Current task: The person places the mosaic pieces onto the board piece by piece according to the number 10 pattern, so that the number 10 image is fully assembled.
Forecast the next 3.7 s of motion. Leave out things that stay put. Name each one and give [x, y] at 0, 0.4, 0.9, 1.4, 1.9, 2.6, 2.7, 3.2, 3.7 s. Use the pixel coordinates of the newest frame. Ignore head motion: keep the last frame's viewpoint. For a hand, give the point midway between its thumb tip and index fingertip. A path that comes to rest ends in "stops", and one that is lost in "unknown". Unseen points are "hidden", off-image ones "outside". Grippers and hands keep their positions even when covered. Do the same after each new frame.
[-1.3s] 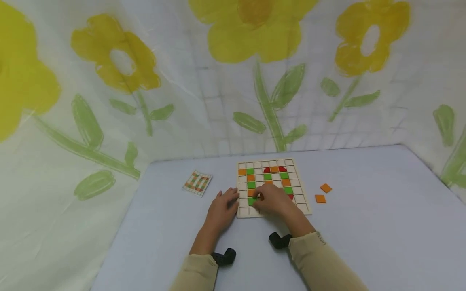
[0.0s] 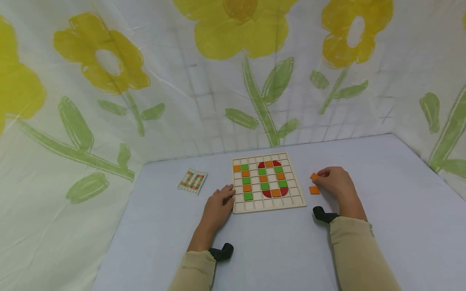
orange square tile: [315, 177] [292, 178] [258, 194] [257, 195] [258, 195] [258, 195] [258, 195] hidden hidden
orange square tile: [315, 190] [315, 190] [315, 190] [315, 190] [313, 190] [309, 181] [306, 180] [242, 197] [238, 197]
right hand: [313, 179] [290, 180] [255, 194] [257, 193] [308, 190] [306, 183] [303, 182] [240, 197] [235, 198]

